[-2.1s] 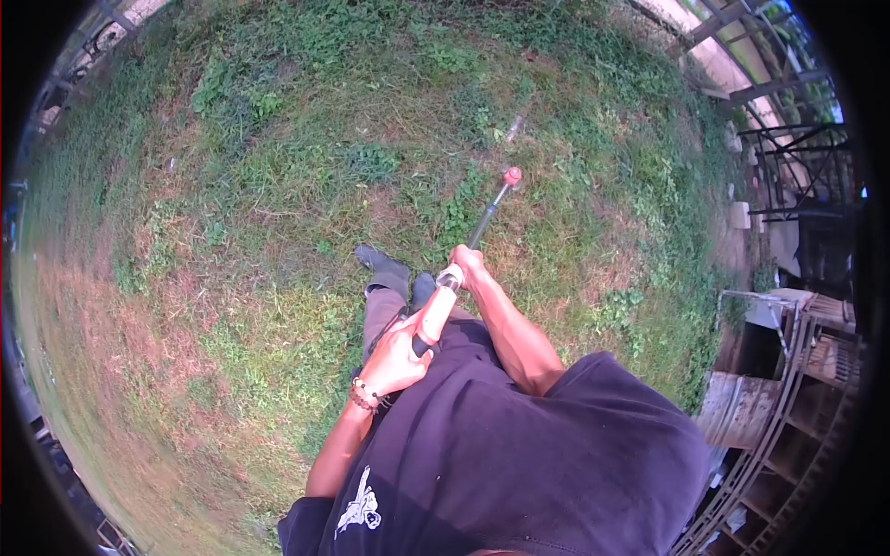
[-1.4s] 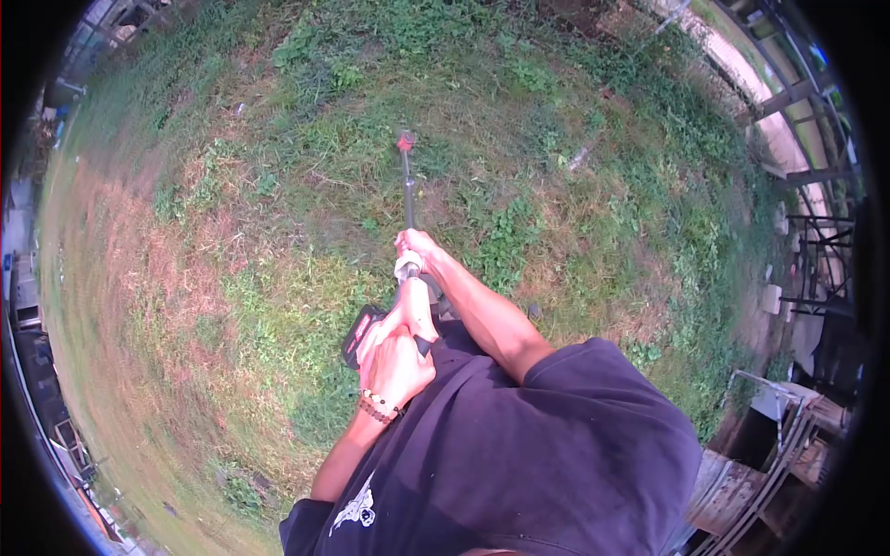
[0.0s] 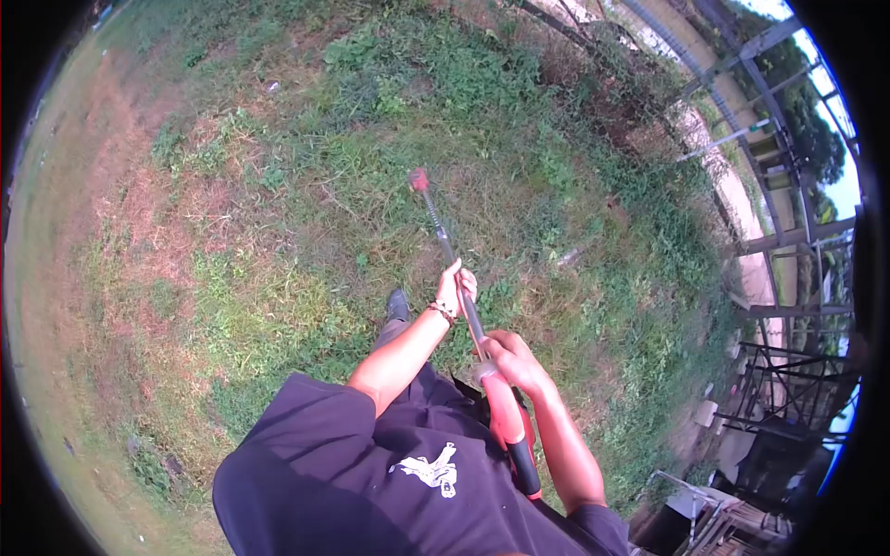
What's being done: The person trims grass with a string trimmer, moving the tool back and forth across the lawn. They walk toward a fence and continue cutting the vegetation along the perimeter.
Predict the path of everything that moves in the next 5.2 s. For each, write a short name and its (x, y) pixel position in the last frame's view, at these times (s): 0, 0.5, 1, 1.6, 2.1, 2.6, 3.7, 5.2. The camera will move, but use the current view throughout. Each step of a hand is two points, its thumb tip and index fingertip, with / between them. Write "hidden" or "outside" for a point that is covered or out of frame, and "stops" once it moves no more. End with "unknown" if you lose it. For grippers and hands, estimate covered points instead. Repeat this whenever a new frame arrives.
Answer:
orange cordless string trimmer: (485, 367) (477, 315) (494, 298) (491, 347) (523, 301) (485, 303) (481, 256) (469, 182)
left hand: (454, 257)/(460, 271) (455, 249)/(451, 262) (493, 250)/(488, 260) (442, 313)/(444, 321) (498, 265)/(500, 273) (435, 274)/(442, 279) (439, 234)/(442, 238) (420, 185)/(426, 186)
right hand: (487, 344)/(489, 350) (497, 404)/(507, 402) (496, 358)/(499, 349) (574, 383)/(569, 374) (567, 360)/(566, 348) (566, 337)/(555, 334) (553, 278)/(545, 276) (555, 165)/(546, 167)

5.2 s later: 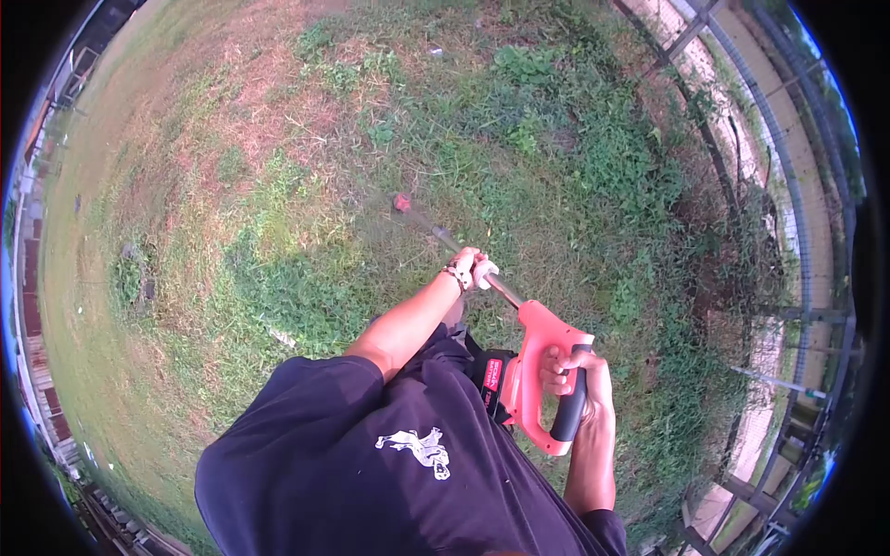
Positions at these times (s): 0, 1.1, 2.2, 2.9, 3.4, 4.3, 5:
orange cordless string trimmer: (505, 292) (556, 224) (561, 202) (591, 189) (617, 172) (636, 157) (590, 121)
left hand: (478, 249)/(481, 255) (522, 198)/(525, 203) (531, 184)/(535, 190) (560, 174)/(564, 178) (585, 164)/(589, 168) (606, 150)/(609, 153) (548, 121)/(553, 121)
right hand: (568, 360)/(560, 354) (622, 264)/(620, 261) (621, 241)/(616, 233) (654, 226)/(644, 217) (683, 200)/(672, 191) (696, 182)/(687, 172) (667, 135)/(655, 129)

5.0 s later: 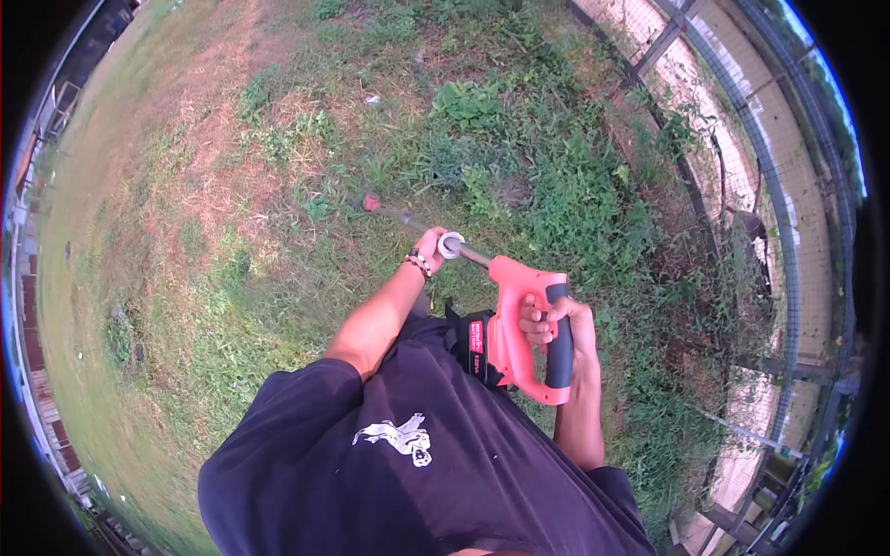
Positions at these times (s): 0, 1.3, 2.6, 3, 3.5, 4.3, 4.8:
orange cordless string trimmer: (474, 256) (500, 230) (474, 211) (447, 176) (476, 148) (458, 167) (441, 183)
left hand: (445, 230)/(451, 230) (480, 209)/(483, 212) (458, 194)/(462, 198) (432, 169)/(437, 172) (482, 145)/(484, 148) (463, 167)/(462, 169) (438, 181)/(436, 182)
right hand: (553, 315)/(537, 302) (567, 293)/(551, 274) (539, 266)/(521, 246) (501, 198)/(485, 187) (484, 171)/(479, 158) (479, 190)/(470, 178) (495, 207)/(474, 195)

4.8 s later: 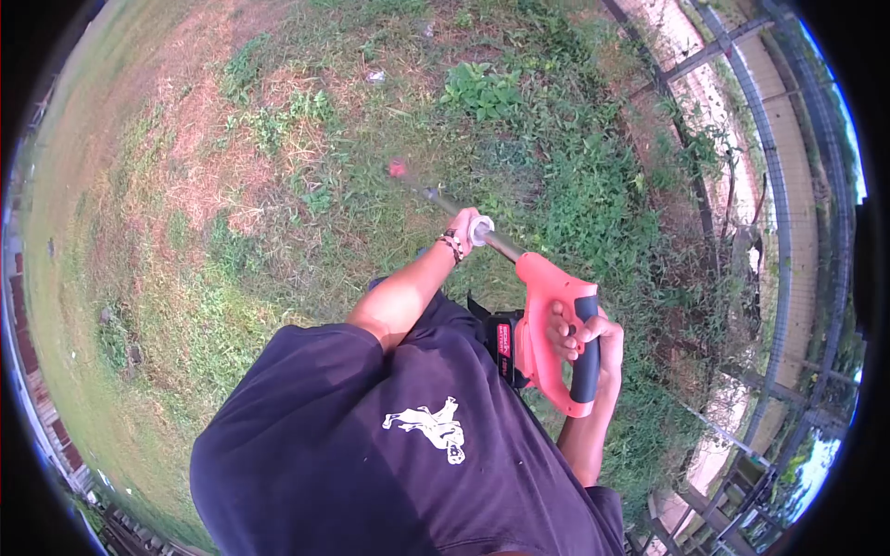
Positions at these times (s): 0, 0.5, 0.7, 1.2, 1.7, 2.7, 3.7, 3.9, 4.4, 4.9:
orange cordless string trimmer: (502, 246) (440, 264) (474, 277) (583, 362) (590, 400) (597, 409) (557, 425) (553, 427) (549, 471) (540, 452)
left hand: (480, 214)/(478, 216) (408, 237)/(409, 236) (442, 238)/(443, 241) (576, 310)/(575, 311) (587, 355)/(585, 358) (593, 363)/(592, 369) (554, 383)/(554, 386) (553, 384)/(553, 386) (551, 441)/(550, 444) (541, 404)/(540, 406)
right hand: (587, 335)/(563, 309) (545, 323)/(517, 307) (564, 358)/(541, 336) (593, 467)/(593, 440) (582, 494)/(584, 470) (590, 492)/(592, 473) (541, 512)/(548, 489) (536, 512)/(543, 493) (527, 531)/(536, 516) (526, 536)/(532, 520)

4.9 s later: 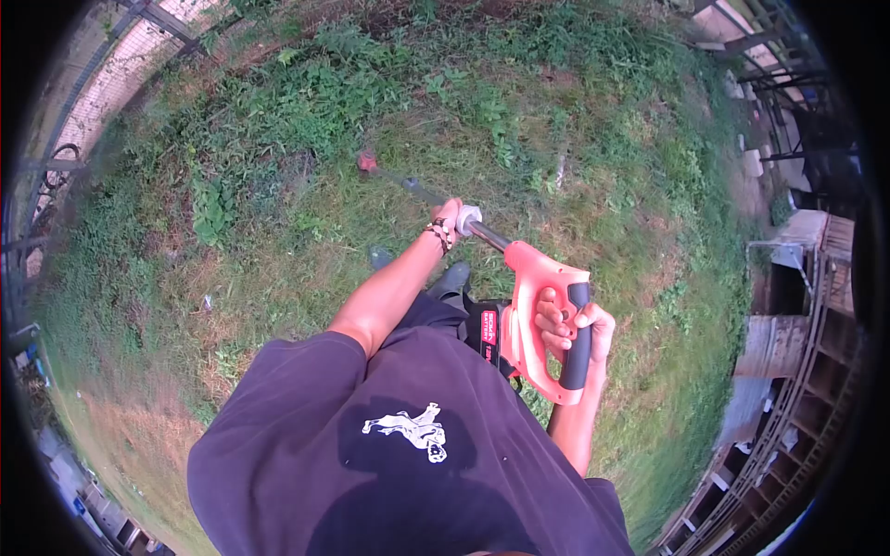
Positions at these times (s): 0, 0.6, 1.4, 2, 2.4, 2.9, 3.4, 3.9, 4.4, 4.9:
orange cordless string trimmer: (489, 236) (531, 257) (522, 267) (606, 278) (608, 291) (617, 267) (600, 193) (618, 160) (566, 122) (570, 102)
left hand: (460, 204)/(462, 206) (509, 218)/(512, 222) (482, 227)/(487, 230) (592, 239)/(595, 244) (580, 248)/(583, 254) (599, 238)/(601, 245) (568, 173)/(571, 180) (606, 159)/(607, 163) (534, 120)/(534, 124) (552, 106)/(552, 108)
right hand: (581, 318)/(558, 297) (591, 360)/(575, 331) (615, 347)/(591, 325) (635, 372)/(630, 345) (666, 382)/(655, 360) (655, 351)/(648, 323) (684, 257)/(663, 237) (663, 193)/(649, 176) (664, 151)/(635, 134) (641, 128)/(618, 115)

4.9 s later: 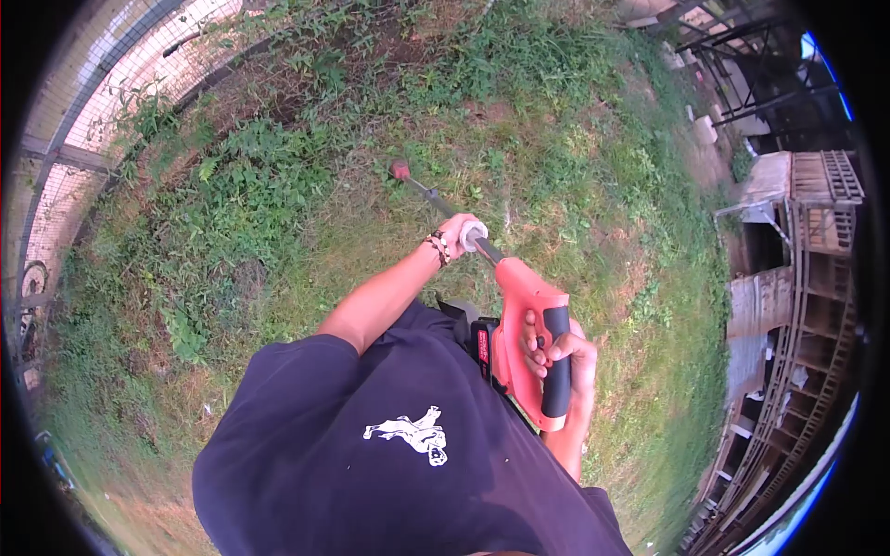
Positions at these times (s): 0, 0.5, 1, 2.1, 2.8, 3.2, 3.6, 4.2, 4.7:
orange cordless string trimmer: (488, 250) (540, 264) (545, 230) (670, 296) (663, 320) (642, 306) (634, 276) (650, 226) (676, 234)
left hand: (476, 216)/(476, 222) (530, 235)/(531, 238) (503, 206)/(507, 210) (642, 276)/(642, 279) (636, 308)/(637, 310) (610, 289)/(611, 292) (607, 273)/(609, 274) (621, 220)/(622, 220) (649, 229)/(651, 230)
right hand: (555, 350)/(533, 319) (578, 364)/(567, 331) (639, 298)/(613, 277) (718, 355)/(707, 338) (711, 372)/(702, 352) (699, 371)/(690, 348) (690, 325)/(677, 304) (710, 270)/(694, 251) (727, 264)/(713, 252)

